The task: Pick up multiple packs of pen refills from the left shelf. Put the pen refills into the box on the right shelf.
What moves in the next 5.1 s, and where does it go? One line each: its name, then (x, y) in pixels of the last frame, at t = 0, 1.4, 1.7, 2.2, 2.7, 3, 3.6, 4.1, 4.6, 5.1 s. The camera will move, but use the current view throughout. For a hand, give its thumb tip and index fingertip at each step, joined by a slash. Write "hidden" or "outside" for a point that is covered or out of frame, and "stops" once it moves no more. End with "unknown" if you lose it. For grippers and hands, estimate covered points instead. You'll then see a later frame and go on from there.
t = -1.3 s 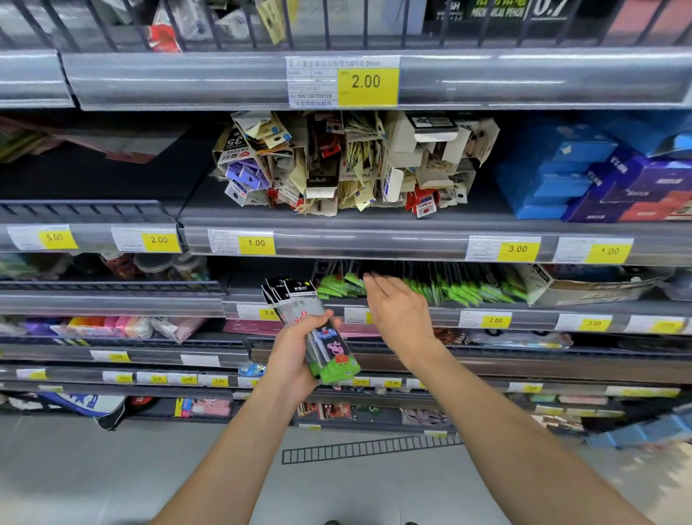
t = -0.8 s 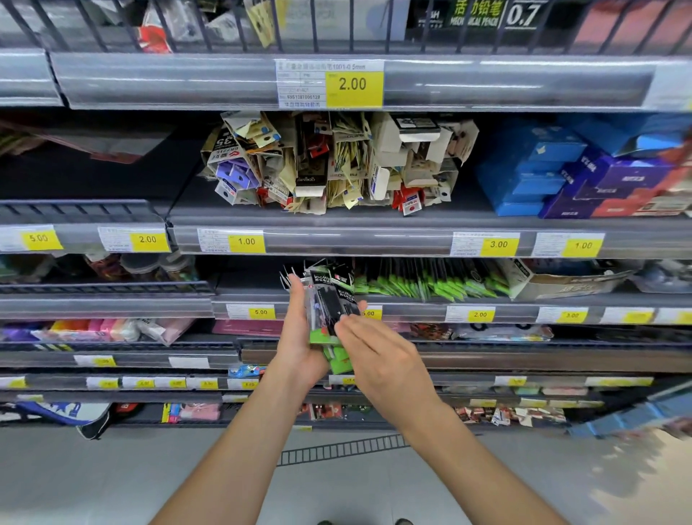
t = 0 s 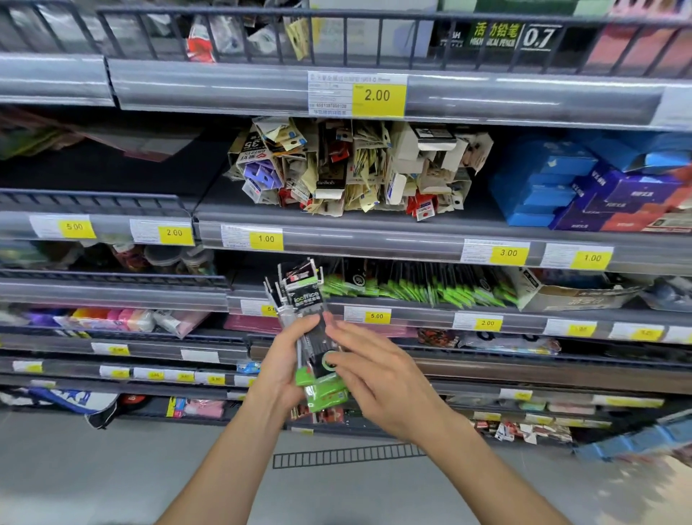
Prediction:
bunch of pen refill packs: (311, 338) (325, 322) (335, 331) (466, 363) outside outside outside outside outside outside
black pen refill pack: hidden hidden (351, 319) (506, 369) outside outside outside outside outside outside
left hand: (328, 319)/(338, 322) (328, 290)/(346, 309) (355, 315)/(364, 313) (495, 365)/(492, 358) outside outside outside outside outside outside
right hand: (342, 362)/(330, 349) (359, 362)/(347, 324) (356, 375)/(353, 330) (515, 396)/(510, 372) outside outside outside outside outside outside

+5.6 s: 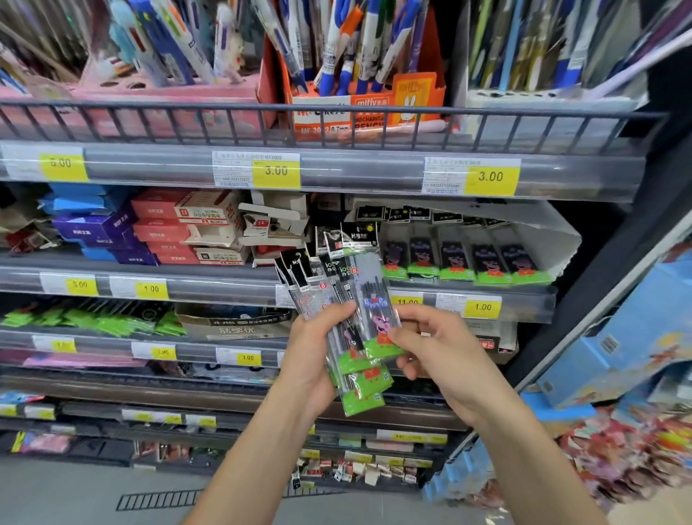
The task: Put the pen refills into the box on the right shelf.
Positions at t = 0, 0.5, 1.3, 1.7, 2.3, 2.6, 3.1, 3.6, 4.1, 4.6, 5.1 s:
bunch of pen refill packs: (333, 330) (324, 319) (345, 312) (367, 313) (371, 316) (360, 310) (350, 310) (369, 315) (379, 304) stops
cartoon pen refill pack: (373, 292) (420, 249) (395, 245) stops
black pen refill pack: hidden (335, 292) (361, 284) (404, 291) (411, 297) (456, 252) (425, 245) (421, 245) (429, 245) stops
cartoon pen refill pack: hidden hidden hidden hidden hidden hidden hidden hidden (418, 308) (438, 306) (491, 262)
left hand: (362, 308)/(361, 306) (341, 296)/(346, 297) (363, 283)/(371, 281) (387, 304)/(401, 296) (400, 301)/(399, 294) (383, 290)/(380, 291) (374, 288)/(368, 287) (378, 280)/(390, 290) (401, 283)/(411, 290) (414, 296)/(424, 295) (401, 289)/(406, 289)
right hand: (388, 331)/(378, 314) (430, 264)/(428, 270) (393, 258)/(398, 255) (418, 322)/(421, 302) (416, 315)/(415, 319) (457, 256)/(462, 265) (439, 252)/(441, 266) (425, 251)/(439, 259) (432, 311)/(432, 304) (439, 324)/(441, 318) (497, 267)/(494, 273)

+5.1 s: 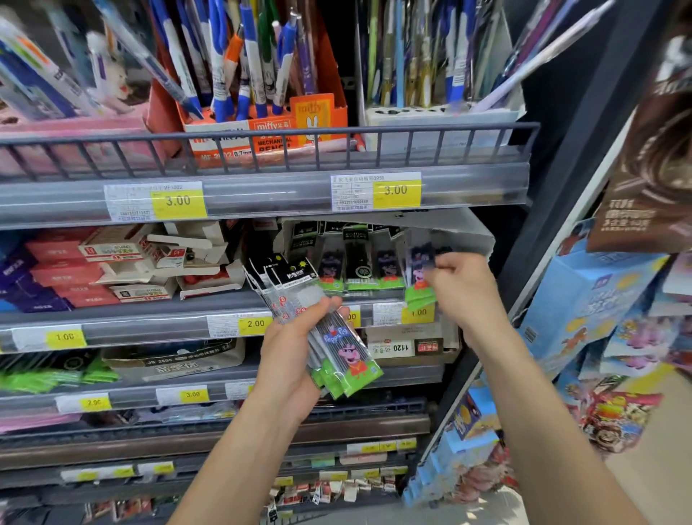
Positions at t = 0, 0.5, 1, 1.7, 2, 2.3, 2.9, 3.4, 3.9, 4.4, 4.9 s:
bunch of pen refill packs: (316, 325) (311, 326) (314, 303) (350, 320) (354, 317) (344, 316) (343, 316) (374, 316) (367, 314) (364, 312) (360, 317)
cartoon pen refill pack: (418, 268) (390, 255) stops
cartoon pen refill pack: hidden hidden (328, 305) (391, 306) (422, 299) (439, 264) (444, 260) (450, 259) hidden hidden hidden
cartoon pen refill pack: hidden hidden hidden hidden hidden hidden hidden (408, 301) (430, 290) (461, 256) (453, 255)
left hand: (332, 306)/(340, 304) (329, 304)/(338, 303) (335, 274)/(347, 283) (379, 314)/(379, 308) (378, 300)/(379, 302) (363, 300)/(375, 303) (354, 304)/(371, 302) (390, 299)/(397, 301) (390, 286)/(394, 292) (385, 283)/(387, 290) (381, 286)/(384, 293)
right hand: (425, 272)/(424, 278) (397, 265)/(407, 272) (344, 317)/(341, 307) (404, 335)/(406, 316) (427, 322)/(434, 305) (441, 266)/(438, 275) (437, 262)/(441, 259) (422, 325)/(418, 318) (443, 321)/(437, 327) (471, 268)/(469, 291) (468, 266)/(483, 264)

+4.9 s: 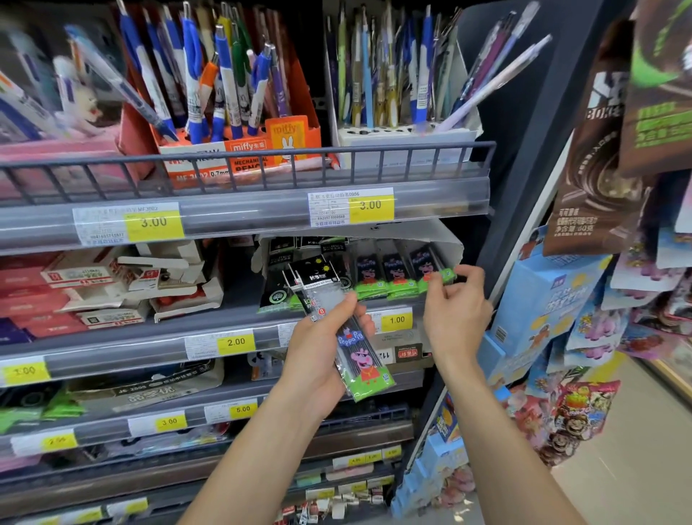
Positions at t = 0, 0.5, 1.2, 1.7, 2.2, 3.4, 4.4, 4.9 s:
bunch of pen refill packs: (342, 328) (349, 337) (347, 322) (350, 314) (276, 330) hidden hidden hidden
cartoon pen refill pack: hidden hidden (354, 325) (372, 310) (332, 275) (274, 283) stops
black pen refill pack: hidden hidden hidden (335, 316) (276, 330) (324, 274) (309, 272) (309, 272)
left hand: (360, 297)/(364, 304) (358, 308)/(367, 311) (341, 309)/(364, 305) (351, 313)/(361, 305) (279, 316)/(280, 314) (280, 294)/(276, 274) (296, 308)/(287, 276) (260, 317)/(254, 292)
right hand: (441, 273)/(454, 271) (438, 274)/(444, 288) (392, 302)/(381, 307) (391, 335)/(386, 327) (340, 280)/(337, 290) (337, 274)/(331, 271) (341, 296)/(335, 285) (348, 295)/(341, 289)

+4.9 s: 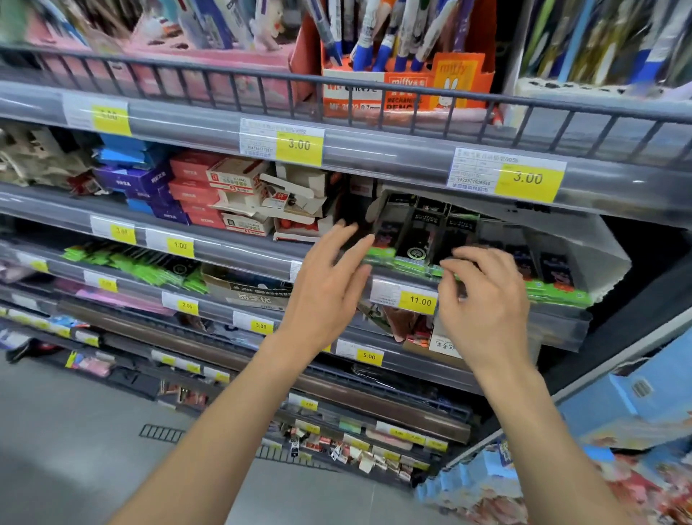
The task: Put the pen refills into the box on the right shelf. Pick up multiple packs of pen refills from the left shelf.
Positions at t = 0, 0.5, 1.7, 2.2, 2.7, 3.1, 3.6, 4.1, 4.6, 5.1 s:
second bunch of pen refill packs: hidden hidden hidden (45, 257) (59, 283) (76, 283) (80, 275) (55, 284) (50, 284) (67, 284)
left hand: (360, 265)/(361, 241) (119, 349)/(124, 330) (124, 286)/(137, 264) (66, 262)/(64, 262) (67, 279)/(71, 278) (81, 280)/(90, 280) (85, 254)/(115, 272) (67, 281)/(75, 277) (61, 278)/(67, 275) (77, 278)/(81, 277)
right hand: (455, 274)/(449, 266) (176, 310)/(171, 299) (142, 287)/(140, 273) (34, 294)/(30, 278) (135, 282)/(166, 263) (141, 292)/(147, 277) (63, 318)/(62, 298) (122, 286)/(146, 259) (143, 287)/(157, 270) (131, 298)/(132, 272)

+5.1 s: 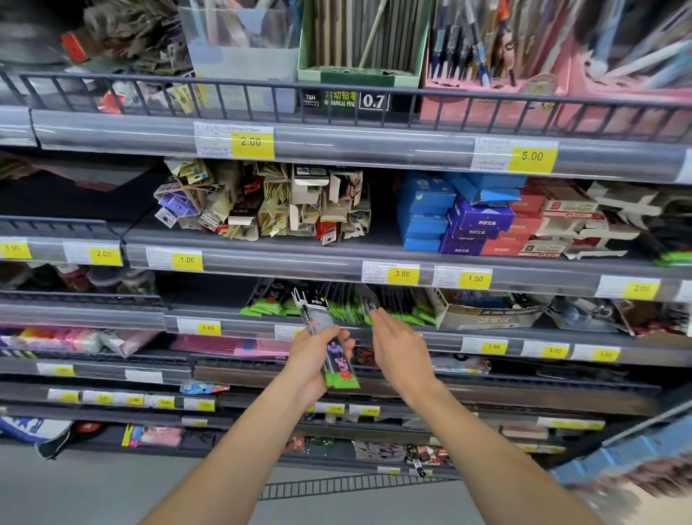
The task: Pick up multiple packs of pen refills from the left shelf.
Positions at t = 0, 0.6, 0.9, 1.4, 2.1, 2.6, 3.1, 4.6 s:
second bunch of pen refill packs: (328, 340) (340, 335) (322, 336) (294, 338) (314, 326) (297, 341) (309, 335) (297, 335)
left hand: (340, 331)/(339, 330) (355, 306)/(356, 319) (350, 328)/(342, 323) (317, 334)/(309, 328) (314, 291)/(336, 314) (317, 335)/(310, 334) (325, 314)/(323, 324) (318, 332)/(310, 324)
right hand: (383, 342)/(377, 314) (351, 386)/(349, 335) (351, 357)/(345, 347) (356, 326)/(359, 297) (327, 351)/(327, 335) (362, 327)/(371, 302) (350, 364)/(345, 344) (355, 311)/(354, 303)

